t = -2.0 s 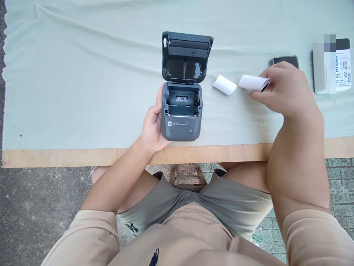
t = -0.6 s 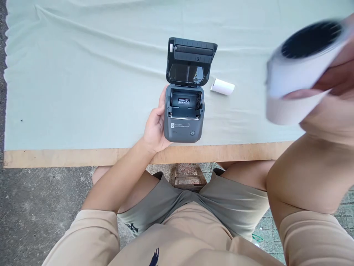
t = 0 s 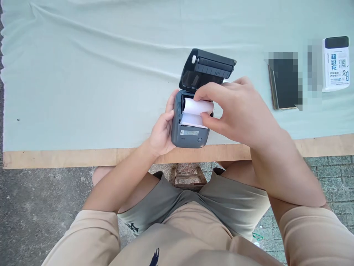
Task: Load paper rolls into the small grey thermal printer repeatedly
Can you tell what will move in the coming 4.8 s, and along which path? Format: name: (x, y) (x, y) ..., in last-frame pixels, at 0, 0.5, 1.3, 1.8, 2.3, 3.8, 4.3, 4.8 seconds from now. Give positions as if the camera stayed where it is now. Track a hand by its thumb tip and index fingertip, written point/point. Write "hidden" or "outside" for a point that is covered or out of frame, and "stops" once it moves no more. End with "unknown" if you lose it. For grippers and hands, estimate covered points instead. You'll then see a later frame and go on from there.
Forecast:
white paper roll with wide black core: (197, 107) (196, 112) (192, 106) (190, 104) (188, 103) hidden hidden hidden
left hand: (176, 106)/(178, 88) (177, 108)/(180, 91) (175, 105)/(175, 85) (170, 102)/(174, 83) (190, 128)/(174, 86) (185, 129)/(174, 91) (182, 114)/(175, 90) (171, 103)/(186, 96)
right hand: (208, 112)/(196, 106) (202, 112)/(198, 114) (201, 114)/(200, 124) (191, 133)/(192, 138) (193, 126)/(193, 134) (197, 120)/(194, 86) (194, 121)/(190, 89) (195, 114)/(192, 86)

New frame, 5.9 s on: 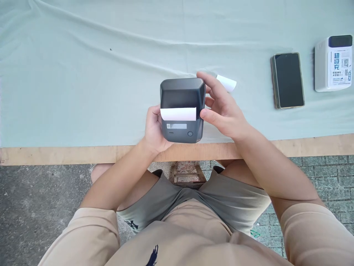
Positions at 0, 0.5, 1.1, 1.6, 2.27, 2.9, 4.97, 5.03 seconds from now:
small grey thermal printer: (183, 110) (184, 109) (168, 104) (166, 105) (168, 104) (180, 110) stops
left hand: (166, 102)/(180, 106) (164, 98)/(181, 102) (152, 94)/(176, 86) (148, 94)/(177, 88) (148, 90)/(174, 80) (160, 98)/(179, 102) (163, 97)/(171, 104) (162, 98)/(171, 107)
right hand: (200, 114)/(189, 75) (202, 109)/(194, 74) (198, 116)/(191, 89) (201, 111)/(195, 91) (202, 104)/(196, 88) (186, 125)/(180, 86) (192, 118)/(186, 80) (192, 120)/(186, 80)

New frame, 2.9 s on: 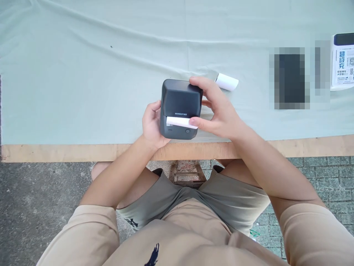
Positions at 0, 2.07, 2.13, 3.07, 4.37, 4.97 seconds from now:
small grey thermal printer: (181, 109) (179, 107) (179, 107) (188, 114) (188, 116) (190, 118)
left hand: (160, 96)/(180, 100) (163, 95)/(172, 102) (163, 96)/(172, 105) unknown
right hand: (186, 123)/(181, 84) (193, 117)/(187, 78) (192, 118)/(187, 77) (231, 75)/(206, 83) (194, 113)/(189, 101) (205, 104)/(192, 112)

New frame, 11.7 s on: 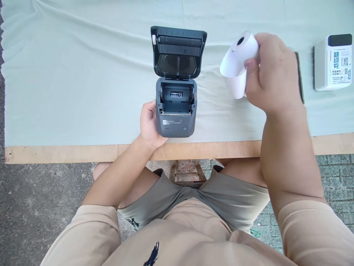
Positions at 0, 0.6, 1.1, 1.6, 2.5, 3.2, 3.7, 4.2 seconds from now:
small grey thermal printer: hidden (180, 111) (183, 113) (185, 114) hidden (180, 109) (174, 106) hidden
white paper roll with narrow core: (242, 53) (194, 101) (188, 102) (188, 105) hidden (181, 100) (174, 96) hidden
right hand: (248, 62)/(238, 49) (196, 105)/(185, 93) (193, 105)/(187, 97) (200, 107)/(194, 104) (179, 131)/(180, 136) (176, 124)/(173, 126) (174, 125)/(170, 126) (178, 126)/(174, 124)

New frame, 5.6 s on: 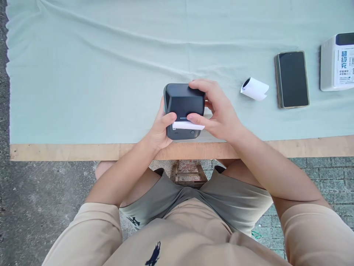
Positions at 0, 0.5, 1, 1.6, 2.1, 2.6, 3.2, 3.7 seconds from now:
small grey thermal printer: (184, 111) (182, 110) (177, 106) stops
right hand: (186, 118)/(183, 88) (184, 135)/(187, 78) (181, 139)/(177, 120) (183, 127)/(181, 135) (185, 130)/(182, 132) (185, 128)/(180, 129) (186, 128)/(181, 128) (187, 124)/(184, 126)

